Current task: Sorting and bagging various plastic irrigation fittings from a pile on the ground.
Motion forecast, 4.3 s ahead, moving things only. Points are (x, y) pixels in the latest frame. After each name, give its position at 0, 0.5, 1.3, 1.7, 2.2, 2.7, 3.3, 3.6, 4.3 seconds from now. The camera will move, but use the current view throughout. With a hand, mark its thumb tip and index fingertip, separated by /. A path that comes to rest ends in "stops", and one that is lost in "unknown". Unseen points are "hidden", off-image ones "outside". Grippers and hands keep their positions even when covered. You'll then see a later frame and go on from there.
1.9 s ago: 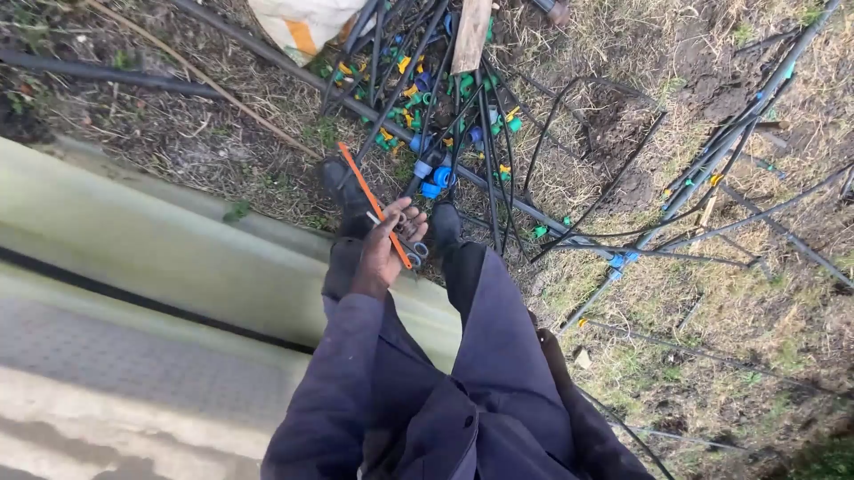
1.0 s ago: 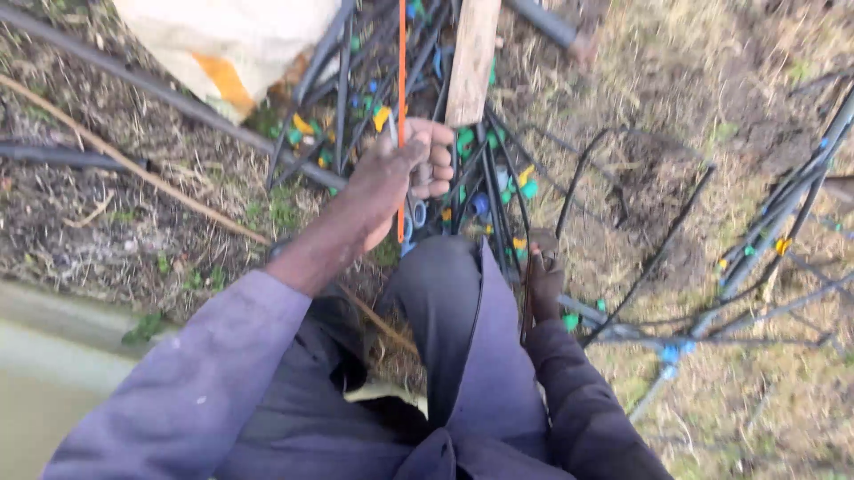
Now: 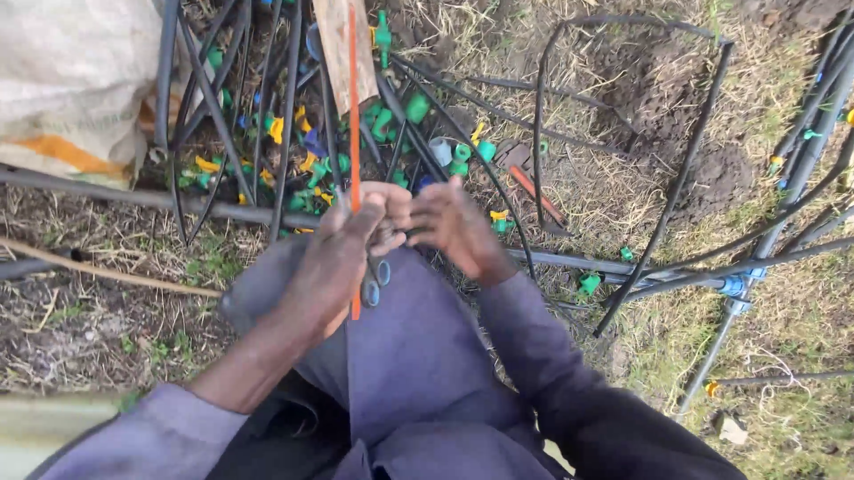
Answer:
orange hacksaw blade: (354, 153) (423, 176) (459, 171) (362, 159) (307, 178) (309, 102) (528, 137) (499, 148) (509, 164)
blue-handled scissors: (366, 257) (409, 245) (385, 230) (372, 222) (340, 246) hidden hidden hidden (519, 237)
small metal pipe fittings: (383, 232) (441, 228) hidden hidden hidden hidden hidden hidden hidden
white sack with orange print: (73, 87) (73, 87) (73, 87) (73, 87) (73, 87) (73, 87) (73, 87) outside outside
left hand: (381, 206)/(408, 203) (443, 217)/(461, 207) (456, 225)/(448, 206) (385, 200)/(426, 209) (323, 209)/(371, 236) (328, 197)/(350, 203) (121, 145)/(60, 83) (53, 144)/(46, 111) (124, 148)/(71, 98)
right hand: (459, 182)/(418, 193) (459, 187)/(447, 190) (431, 212)/(427, 197) (524, 176)/(524, 176) (407, 229)/(399, 200) (313, 253)/(314, 174) (520, 197)/(525, 197) (468, 204)/(480, 193) (217, 351)/(186, 335)

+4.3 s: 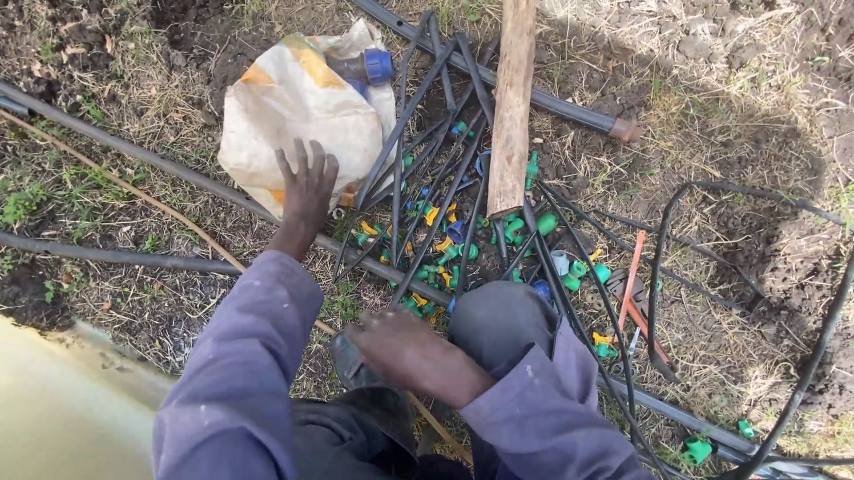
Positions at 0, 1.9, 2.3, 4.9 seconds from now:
white sack with orange print: (302, 123) (155, 342) (241, 339) (274, 319)
left hand: (337, 199)/(327, 162) outside (272, 315)/(248, 312) unknown
right hand: (366, 358)/(347, 337) (278, 341)/(317, 346) (253, 358)/(266, 365) (287, 328)/(270, 313)

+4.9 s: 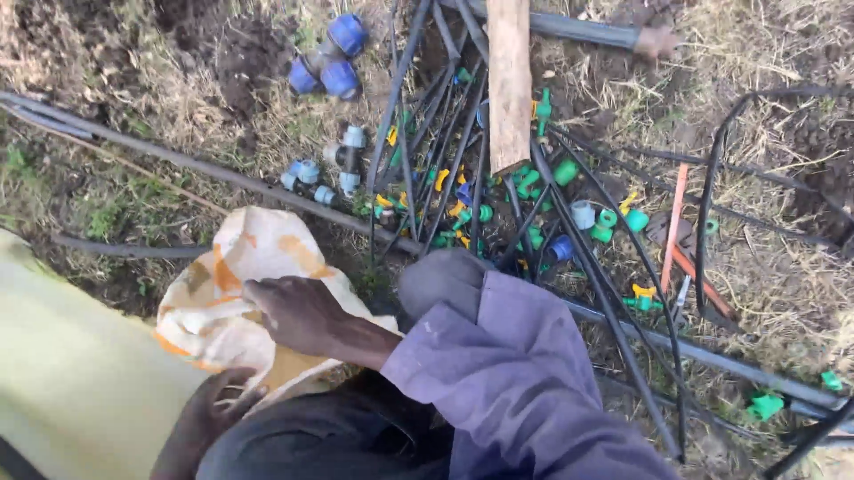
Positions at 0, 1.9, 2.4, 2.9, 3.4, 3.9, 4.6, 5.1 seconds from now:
white sack with orange print: (254, 304) (288, 263) (322, 288) (347, 290) (353, 279) (349, 274) (315, 307) (302, 279)
black elbow fitting with bright blue caps: hidden (527, 299) (527, 299) (527, 299) (527, 299) (521, 304) (483, 242) (479, 226)
right hand: (271, 308)/(254, 297) (353, 191)/(345, 188) (388, 317)/(380, 294) (453, 294)/(451, 289) (532, 302)/(535, 300) (530, 305)/(515, 281) (487, 251)/(484, 218) (469, 233)/(482, 203)

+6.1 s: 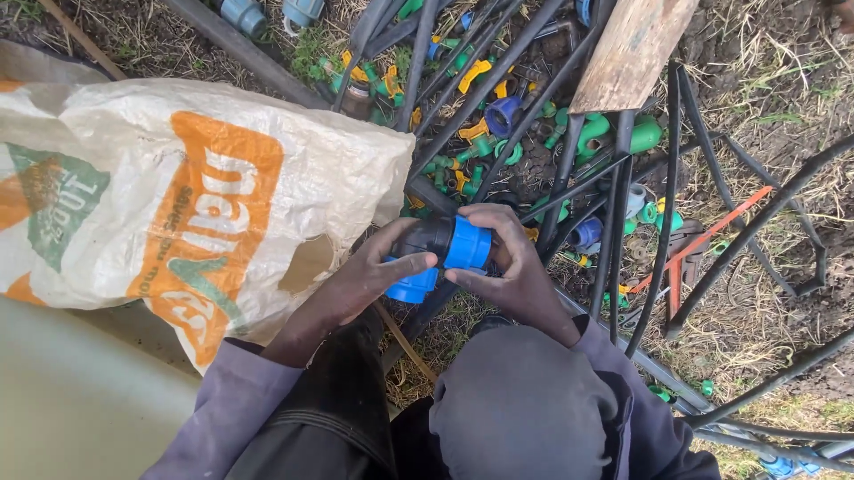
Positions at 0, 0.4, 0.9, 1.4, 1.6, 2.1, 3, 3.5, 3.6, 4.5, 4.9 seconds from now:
white sack with orange print: (200, 207) (200, 207) (200, 207) (200, 207) (200, 207) (200, 207) (213, 228) (196, 216) (187, 226) (13, 219) outside
black elbow fitting with bright blue caps: (435, 253) (440, 257) (433, 244) (427, 231) (425, 229) (450, 261) (790, 113) (769, 120) stops
left hand: (436, 262)/(440, 227) (445, 278)/(455, 223) (439, 245)/(435, 209) (406, 193)/(432, 197) (397, 184)/(420, 179) (461, 285)/(464, 234) (310, 314)/(319, 257) (226, 276)/(223, 249) (184, 271)/(164, 250) (161, 270)/(165, 251) (162, 266)/(174, 249)
right hand: (451, 277)/(468, 225) (480, 217)/(433, 235) (461, 202)/(440, 220) (429, 201)/(438, 171) (439, 216)/(445, 176) (472, 222)/(439, 242) (740, 145)/(794, 129) (486, 226)/(485, 219) (461, 229)/(459, 214) (335, 96)/(322, 72) (314, 14)/(305, 9)

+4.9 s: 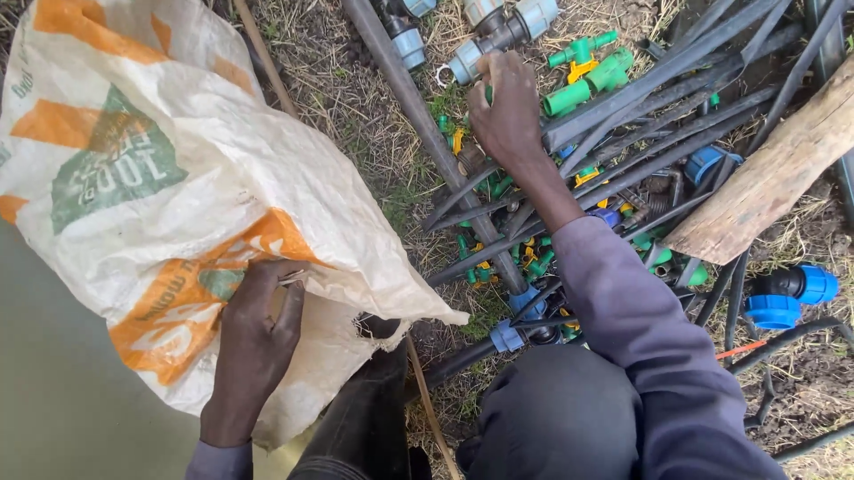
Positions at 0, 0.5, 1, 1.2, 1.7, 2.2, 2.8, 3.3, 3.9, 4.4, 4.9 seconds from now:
white sack with orange print: (213, 207) (213, 210) (202, 209) (210, 208) (236, 220) (265, 202) (311, 220) (262, 235) (184, 193) (127, 178) (255, 205)
black tee fitting with pale blue caps: (500, 29) (500, 29) (500, 29) (500, 29) (500, 29) (601, 331) hidden hidden hidden hidden hidden
black tee fitting with pale blue caps: (403, 27) (403, 27) (403, 27) (403, 27) (403, 27) (403, 27) (403, 27) (403, 27) (392, 9) (549, 151) (370, 366)
small white ring: (444, 76) (448, 87) (451, 99) (507, 68) (519, 50) hidden hidden hidden hidden hidden hidden
left hand: (298, 285)/(306, 268) (305, 294)/(320, 272) (310, 292)/(322, 278) (297, 306)/(311, 288) (308, 325)/(314, 303) (321, 263)/(322, 240) (179, 348)/(178, 254) (143, 351)/(151, 303) (35, 365)/(46, 345) (162, 344)/(181, 312) (273, 340)/(268, 313)
right hand: (484, 88)/(478, 81) (445, 101)/(432, 82) (432, 98)/(440, 98) (492, 49)/(498, 65) (478, 34)/(504, 50) (626, 355)/(588, 291) (268, 251)/(253, 221) (530, 176)/(516, 179) (387, 12)/outside (567, 158)/(567, 120) (405, 398)/(384, 347)

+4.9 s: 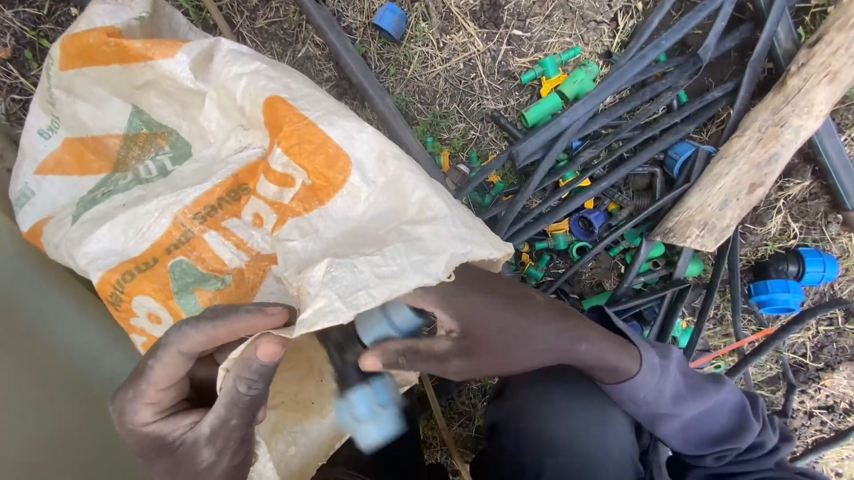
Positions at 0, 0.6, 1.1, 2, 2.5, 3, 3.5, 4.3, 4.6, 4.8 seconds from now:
white sack with orange print: (247, 213) (222, 222) (208, 216) (242, 217) (228, 231) (212, 230) (230, 209) (243, 202) (281, 220) (293, 229)
green valve and fittings with yellow handle: (558, 84) (558, 84) (539, 89) (579, 233) hidden hidden hidden hidden hidden hidden
small green elbow fitting: hidden hidden hidden (406, 94) (406, 94) (398, 99) (382, 75) (584, 294) (387, 307) hidden
small blue cap fitting: (390, 20) (390, 20) (390, 20) (390, 20) (390, 20) (386, 19) (384, 18) (520, 268) hidden hidden
left hand: (271, 335)/(267, 314) (224, 335)/(224, 318) (246, 328)/(240, 312) (258, 323)/(259, 306) (176, 331)/(174, 319) (172, 338)/(168, 327) (185, 342)/(186, 324) (266, 326)/(270, 312) (293, 334)/(292, 320) (293, 335)/(286, 326)
right hand: (389, 378)/(375, 342) (513, 62)/(536, 20) (513, 124)/(537, 86) (585, 268)/(547, 245) (463, 426)/(435, 394) (399, 108)/(388, 89) (403, 79)/(377, 65) (601, 326)/(537, 305) (400, 363)/(464, 325) (486, 410)/(430, 352)

